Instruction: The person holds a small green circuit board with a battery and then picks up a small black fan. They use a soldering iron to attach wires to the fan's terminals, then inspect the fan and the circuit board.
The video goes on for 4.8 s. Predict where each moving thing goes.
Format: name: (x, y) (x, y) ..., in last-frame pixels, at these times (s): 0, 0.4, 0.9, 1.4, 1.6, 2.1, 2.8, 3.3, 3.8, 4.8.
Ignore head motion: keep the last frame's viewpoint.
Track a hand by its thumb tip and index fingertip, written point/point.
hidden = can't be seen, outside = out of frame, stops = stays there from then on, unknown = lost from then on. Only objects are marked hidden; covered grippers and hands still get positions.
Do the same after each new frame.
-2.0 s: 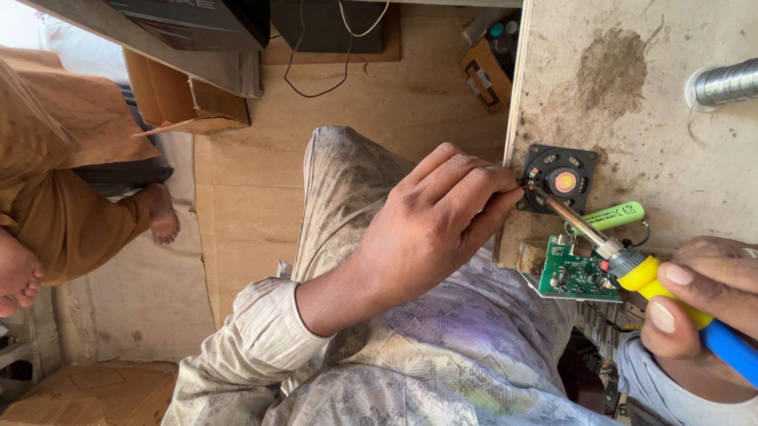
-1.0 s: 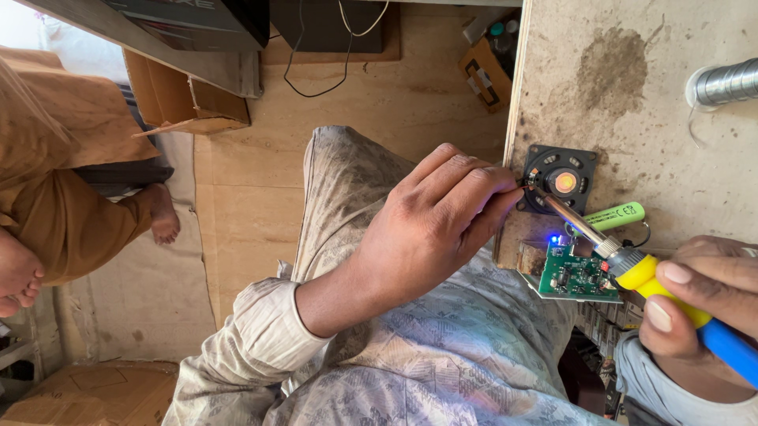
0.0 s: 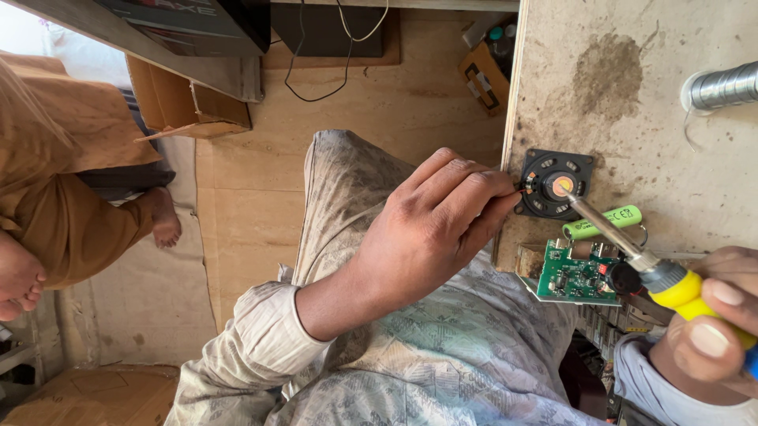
small black square fan-like speaker with wires: (555, 185) (555, 185) (555, 185) (555, 185) (555, 185) (555, 185) (555, 185) (566, 177) (582, 150) (609, 248)
yellow and blue soldering iron: (675, 285) (698, 284) (694, 285) (698, 286) (700, 287) (735, 289) outside outside outside outside
left hand: (513, 204)/(506, 189) (513, 202)/(505, 184) (515, 200)/(508, 184) (513, 205)/(507, 192) (515, 205)/(507, 194) (524, 216)/(530, 154) (535, 212)/(588, 130) (534, 202)/(584, 130) (568, 186)/(603, 93) (586, 248)/(633, 196)
right hand: (687, 330)/(730, 284) (716, 331)/(736, 291) (714, 341)/(746, 283) (712, 334)/(749, 288) (727, 344)/(744, 288) outside/(734, 283) outside/(744, 267) outside/(736, 272) outside/(742, 266) (750, 350)/(699, 278)

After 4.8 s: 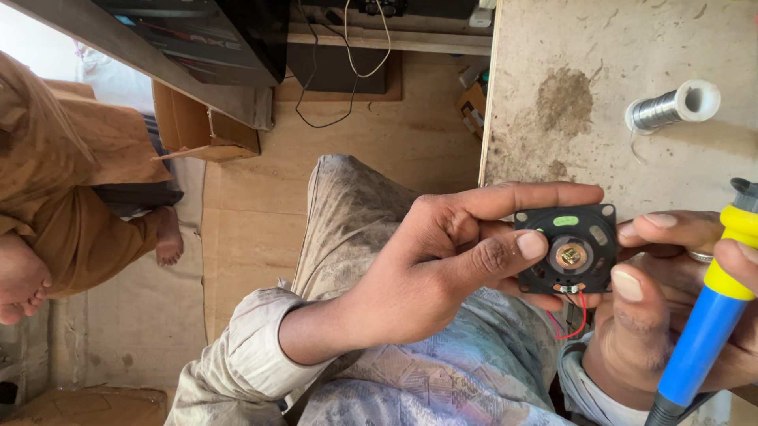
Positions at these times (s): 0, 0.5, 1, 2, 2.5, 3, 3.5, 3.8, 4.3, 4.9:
small black square fan-like speaker with wires: (566, 250) (570, 257) (570, 259) (576, 268) (579, 284) (578, 285) (559, 271) (514, 247) (367, 232) (377, 258)
yellow and blue soldering iron: (737, 251) (743, 257) (734, 282) (732, 293) (736, 337) (736, 337) (738, 318) hidden hidden hidden
left hand: (534, 239)/(575, 200) (540, 240)/(585, 199) (528, 230)/(589, 207) (535, 258)/(592, 209) (535, 288)/(569, 222) (536, 292)/(569, 220) (518, 283)/(569, 200) (489, 264)/(537, 180) (341, 263)/(374, 175) (357, 279)/(381, 217)
right hand: (696, 344)/(653, 283) (691, 334)/(676, 282) (685, 318)/(699, 276) (657, 309)/(736, 305) (652, 331)/(722, 333) (651, 331)/(690, 326) (668, 338)/(665, 312) outside unknown

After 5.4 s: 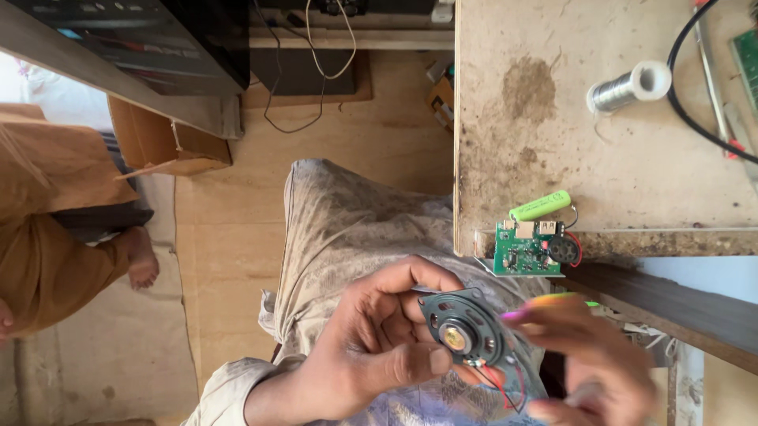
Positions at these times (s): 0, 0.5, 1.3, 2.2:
small black square fan-like speaker with wires: (465, 330) (399, 307) (459, 333) (528, 290)
left hand: (441, 353)/(461, 293) (416, 342)/(405, 298) (462, 352)/(481, 320) (494, 356)/(505, 316)
right hand: (526, 395)/(535, 328) (533, 365)/(529, 349) (646, 397)/(651, 354) (620, 350)/(627, 334)

